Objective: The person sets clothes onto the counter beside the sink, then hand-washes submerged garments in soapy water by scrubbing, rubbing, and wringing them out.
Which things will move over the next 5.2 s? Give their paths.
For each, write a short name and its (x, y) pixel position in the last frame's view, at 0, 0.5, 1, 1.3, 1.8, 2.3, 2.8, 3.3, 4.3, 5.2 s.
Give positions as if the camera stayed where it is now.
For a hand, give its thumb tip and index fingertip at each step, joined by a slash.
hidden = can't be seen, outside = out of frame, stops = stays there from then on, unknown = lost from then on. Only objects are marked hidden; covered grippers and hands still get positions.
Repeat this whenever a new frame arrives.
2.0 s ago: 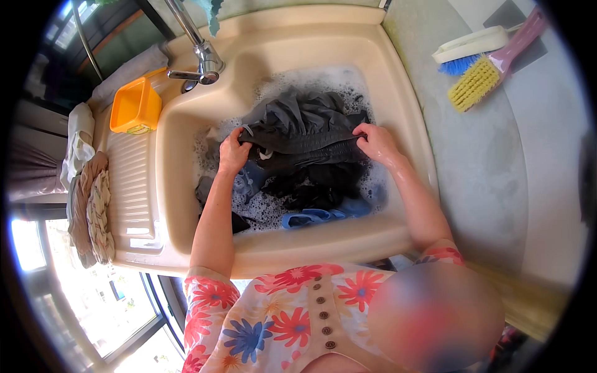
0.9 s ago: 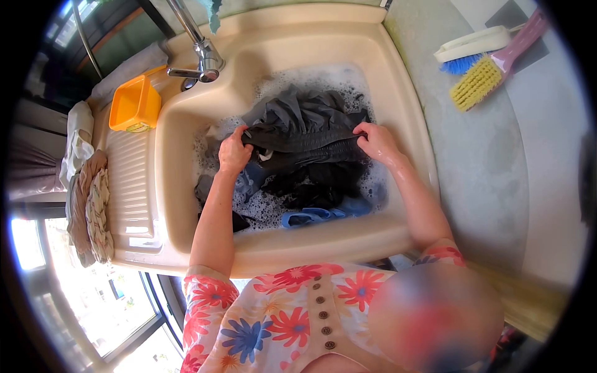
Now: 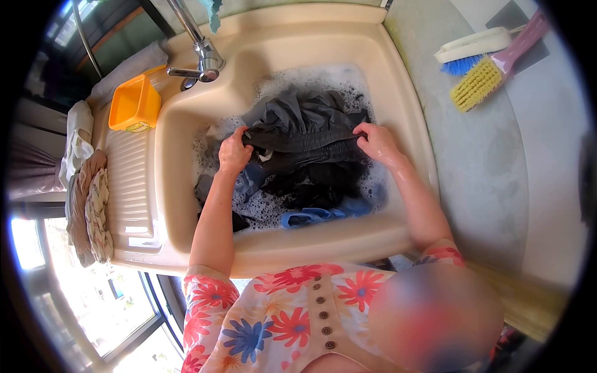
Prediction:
dark gray drawstring shorts: (304, 132) (305, 132) (304, 133) (291, 134) (257, 118) (201, 107) (265, 135) (272, 134) (269, 132) (276, 124)
left hand: (247, 145)/(245, 128) (249, 146)/(252, 125) (250, 126)/(249, 120) (225, 99)/(225, 85) (166, 68)/(175, 49) (76, 127)/(77, 114) (223, 160)/(225, 148) (246, 166)/(247, 156) (216, 138)/(220, 134) (232, 149)/(219, 138)
right hand: (362, 138)/(357, 133) (362, 138)/(358, 134) (360, 141)/(354, 132) (361, 133)/(359, 122) (312, 149)/(316, 141) outside (305, 114)/(301, 105) (299, 133)/(299, 122) (320, 114)/(320, 115) (335, 92)/(333, 80)

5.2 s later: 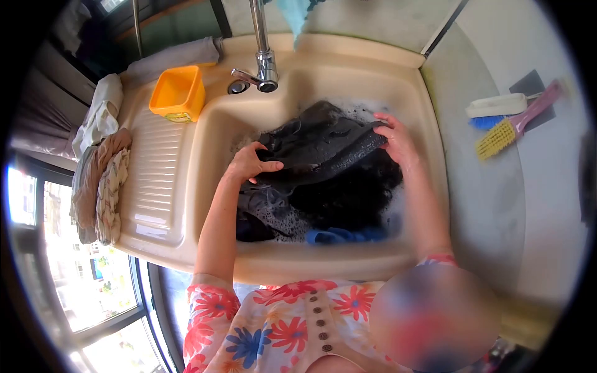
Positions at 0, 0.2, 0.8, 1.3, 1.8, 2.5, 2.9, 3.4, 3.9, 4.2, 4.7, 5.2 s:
dark gray drawstring shorts: (322, 146) (314, 139) (304, 160) (296, 157) (287, 164) (283, 161) (290, 160) (270, 166) (301, 172) (285, 168) (313, 167) (305, 178)
left hand: (278, 162)/(263, 148) (228, 136)/(222, 127) (304, 193)/(299, 173) (269, 157)/(277, 153) (257, 138)/(272, 141) (264, 161)/(274, 162) (260, 141)/(266, 143) (268, 151)/(279, 148) (288, 151)/(299, 158) (273, 147)/(289, 154) (292, 163)/(283, 157) (291, 167)/(286, 160)
right hand: (378, 128)/(377, 117) (400, 117)/(396, 100) (331, 169)/(334, 163) (261, 175)/(271, 176) (300, 147)/(305, 133) (267, 167)/(276, 166) (306, 138)/(313, 125) (264, 182)/(268, 167) (310, 156)/(299, 136) (288, 168)/(285, 154) (345, 153)/(347, 139) (310, 173)/(310, 152)

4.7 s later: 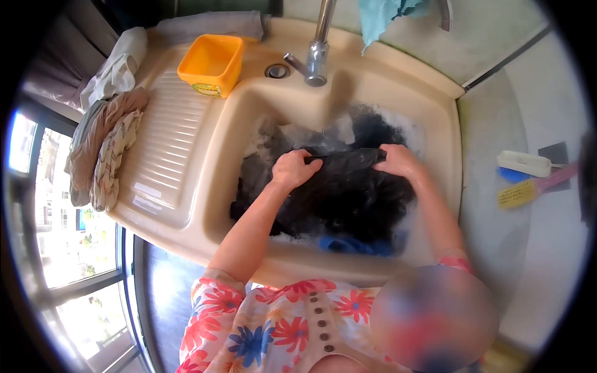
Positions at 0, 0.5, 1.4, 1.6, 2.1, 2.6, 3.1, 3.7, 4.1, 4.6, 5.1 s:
dark gray drawstring shorts: (340, 174) (326, 181) (329, 195) (331, 194) (326, 186) (340, 172) (320, 168) (327, 167) (314, 166) (325, 170) (357, 163)
left hand: (322, 166)/(312, 157) (318, 169)/(312, 159) (334, 184)/(330, 183) (335, 184)/(333, 183) (318, 158)/(315, 157) (326, 191)/(325, 162) (305, 148)/(321, 147) (312, 151)/(323, 161) (304, 147)/(315, 149) (336, 191)/(343, 174) (318, 187)/(315, 175)
right hand: (374, 167)/(378, 153) (331, 177)/(335, 156) (310, 140)/(309, 130) (292, 141)/(295, 136) (323, 161)/(319, 142) (358, 163)/(365, 147) (299, 187)/(308, 182) (345, 164)/(350, 151) (303, 166)/(312, 165) (338, 156)/(335, 142) (385, 147)/(382, 139)

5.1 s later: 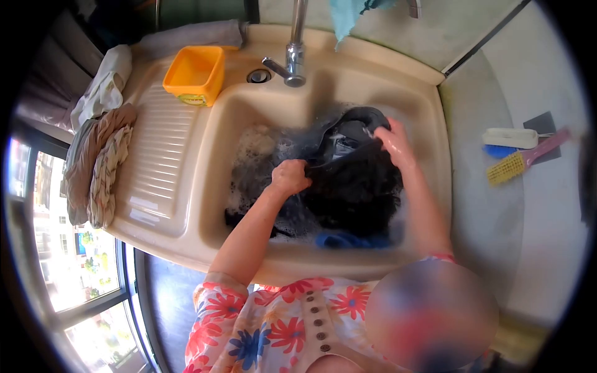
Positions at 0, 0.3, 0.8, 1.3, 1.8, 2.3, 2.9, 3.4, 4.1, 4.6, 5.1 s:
dark gray drawstring shorts: (343, 157) (344, 160) (346, 159) (352, 143) (335, 141) (349, 134) (404, 106) (301, 165) (311, 174) stops
left hand: (307, 184)/(304, 173) (308, 194)/(305, 182) (297, 188)/(295, 182) (271, 151)/(277, 142) (252, 138)/(267, 120) (266, 114)/(290, 114) unknown
right hand: (369, 138)/(366, 131) (363, 141)/(371, 121) (372, 139)/(375, 131) (444, 81)/(436, 73) (431, 107)/(425, 106) (420, 115)/(409, 113) (331, 181)/(326, 135) (367, 151)/(364, 148) (346, 157)/(344, 152) (301, 164)/(308, 163) (336, 171)/(337, 151)

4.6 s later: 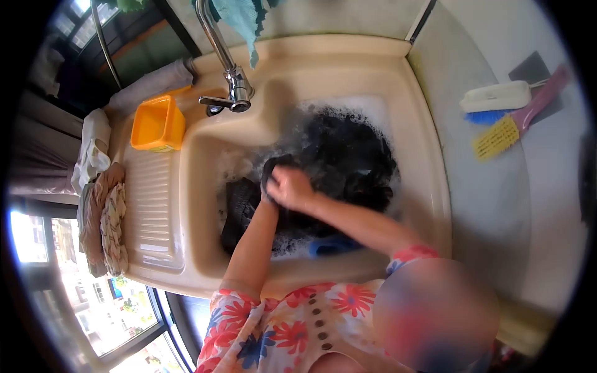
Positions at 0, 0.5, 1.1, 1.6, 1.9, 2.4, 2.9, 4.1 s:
left hand: (273, 175)/(277, 164) (277, 160)/(292, 164) (275, 167)/(284, 167) (273, 158)/(286, 162) (271, 158)/(286, 160) (286, 154)/(277, 150) (266, 156)/(257, 152) (279, 162)/(289, 164)
right hand: (270, 184)/(278, 180) (315, 178)/(311, 157) (271, 165)/(280, 161) (303, 159)/(305, 144) (280, 181)/(284, 176) (307, 150)/(312, 151) (310, 149)/(308, 142) (295, 145)/(302, 145)

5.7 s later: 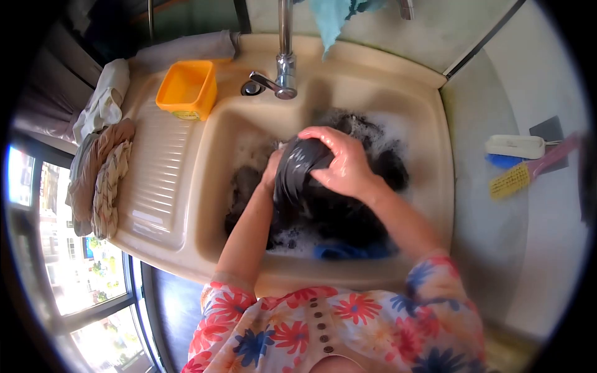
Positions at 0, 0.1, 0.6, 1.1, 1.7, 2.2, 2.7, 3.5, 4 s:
dark gray drawstring shorts: (300, 173) (299, 174) (327, 177) (324, 179) (329, 162) (323, 166) (329, 168) (310, 173) (338, 166)
left hand: (293, 147)/(300, 145) (303, 150)/(310, 141) (323, 195)/(317, 170) (310, 163)/(313, 166) (283, 149)/(273, 148) (295, 153)/(290, 143) (307, 174)/(299, 160) (303, 157)/(302, 143) (312, 168)/(304, 156)
right hand: (318, 164)/(308, 137) (311, 165)/(300, 137) (354, 174)/(357, 157) (331, 162)/(336, 149) (361, 148)/(359, 132) (351, 167)/(357, 151) (360, 168)/(362, 159) (315, 158)/(317, 153) (371, 109)/(363, 107)

